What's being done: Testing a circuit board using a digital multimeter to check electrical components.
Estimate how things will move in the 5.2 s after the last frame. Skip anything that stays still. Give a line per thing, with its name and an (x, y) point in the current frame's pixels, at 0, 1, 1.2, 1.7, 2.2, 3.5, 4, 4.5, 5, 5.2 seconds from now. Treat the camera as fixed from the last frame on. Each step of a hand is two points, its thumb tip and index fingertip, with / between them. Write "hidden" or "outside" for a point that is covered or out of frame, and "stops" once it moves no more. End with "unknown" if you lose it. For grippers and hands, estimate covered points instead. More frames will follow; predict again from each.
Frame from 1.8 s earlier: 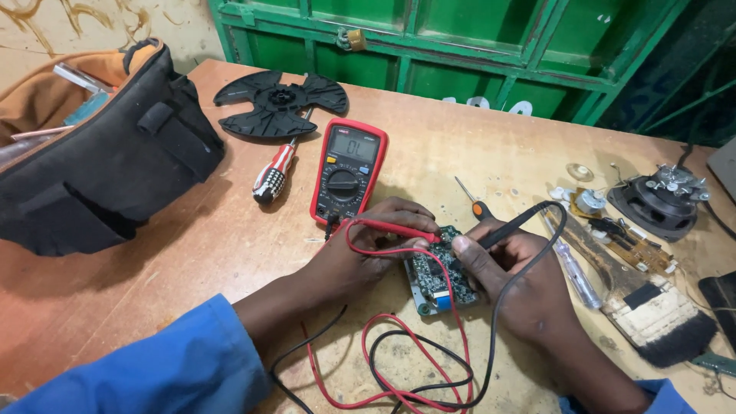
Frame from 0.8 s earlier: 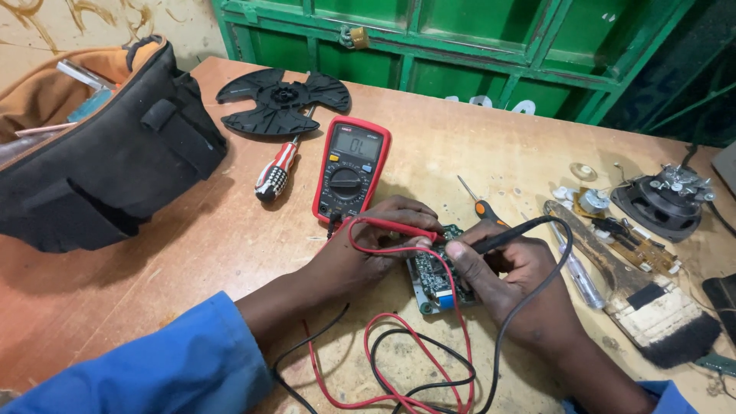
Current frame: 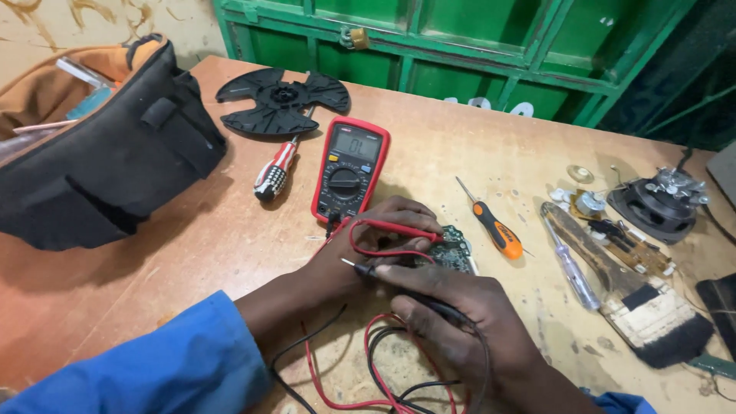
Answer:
red multimeter probe with lead: (407, 231) (409, 231) (407, 232) (403, 227) (393, 224) (386, 219) stops
black multimeter probe with lead: (412, 292) (511, 246) (505, 246) (496, 252) (497, 254) (498, 254) (497, 253) (512, 228) stops
green circuit board: (452, 255) (444, 273) stops
left hand: (424, 254)/(439, 239) (433, 247)/(442, 225) (430, 246)/(440, 224) (430, 245)/(435, 226) (432, 247)/(434, 244) (423, 247)/(423, 251) stops
right hand: (399, 304)/(377, 274) (479, 229)/(474, 248) (468, 232)/(462, 250) (460, 238)/(456, 259) (460, 244)/(452, 265) (459, 246)/(455, 267) (456, 245)/(451, 265) (477, 217)/(486, 241) (482, 215)/(471, 231) (480, 217)/(471, 234)

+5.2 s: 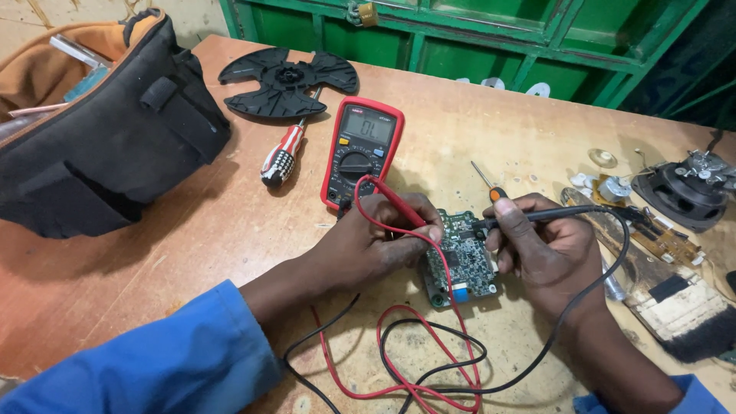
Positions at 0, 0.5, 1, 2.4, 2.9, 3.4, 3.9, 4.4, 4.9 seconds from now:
right hand: (499, 202)/(487, 221) (494, 206)/(491, 225) (503, 201)/(493, 218) (491, 208)/(494, 223) (490, 210)/(493, 225) (486, 212)/(489, 227) (486, 213)/(488, 227) (481, 224)/(483, 222) (482, 218)/(485, 242)

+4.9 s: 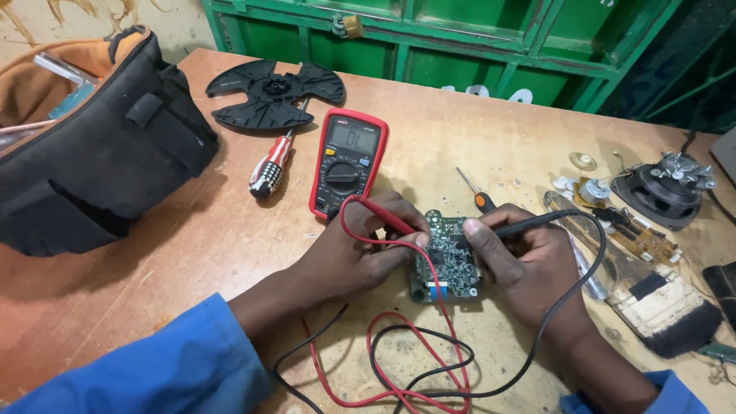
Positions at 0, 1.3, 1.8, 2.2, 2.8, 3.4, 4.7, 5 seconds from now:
red multimeter probe with lead: (389, 217) (389, 217) (388, 218) (392, 219) (392, 222) (395, 226) (398, 325) (427, 339)
left hand: (426, 242)/(426, 237) (427, 241)/(428, 235) (428, 241)/(427, 238) (427, 244)/(429, 237) (429, 246)/(429, 240) (431, 250)/(429, 242) (445, 329)/(446, 314) (466, 340)/(469, 326)

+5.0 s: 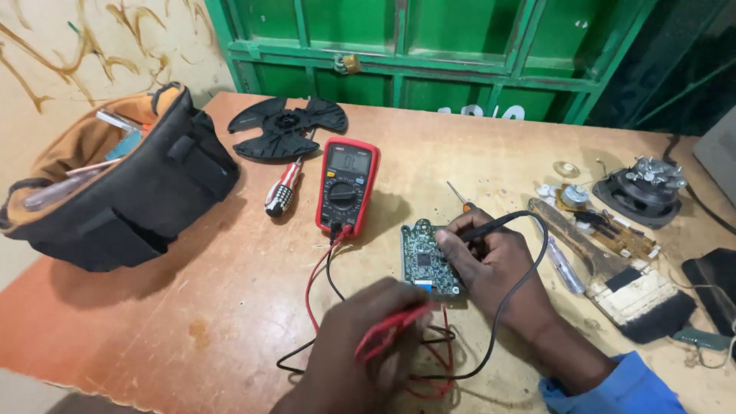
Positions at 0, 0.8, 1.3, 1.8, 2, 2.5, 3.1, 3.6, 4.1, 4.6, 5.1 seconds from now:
red multimeter probe with lead: (399, 319) (385, 195) (375, 190) (387, 214) (392, 214) stops
black multimeter probe with lead: (476, 231) (474, 203) (480, 194) (487, 193) (486, 192) (480, 193) (477, 193) (476, 192) (471, 195) stops
left hand: (427, 317)/(434, 309) (409, 193)/(415, 201) (396, 179)/(401, 183) (412, 210)/(415, 204) (413, 212)/(417, 203) (414, 218)/(424, 205) (409, 220)/(421, 200) (402, 223)/(422, 199) (403, 228)/(423, 199) (410, 225)/(424, 200) (413, 220)/(425, 199)
right hand: (439, 232)/(447, 252) (455, 191)/(456, 212) (460, 181)/(449, 193) (467, 183)/(456, 206) (464, 181)/(456, 209) (457, 181)/(450, 208) (454, 185)/(452, 211) (451, 183)/(449, 206) (443, 184)/(444, 210) stops

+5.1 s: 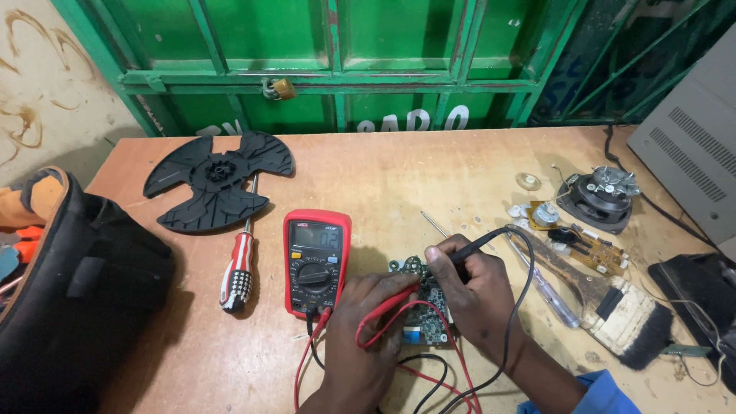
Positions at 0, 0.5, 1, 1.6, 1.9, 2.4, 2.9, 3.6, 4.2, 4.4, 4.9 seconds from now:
black multimeter probe with lead: (459, 255) (459, 256) (472, 247) stops
right hand: (430, 251)/(432, 273) (430, 250)/(433, 274) (445, 240)/(446, 266) (448, 238)/(447, 261) (452, 235)/(452, 260) (447, 236)/(448, 265) stops

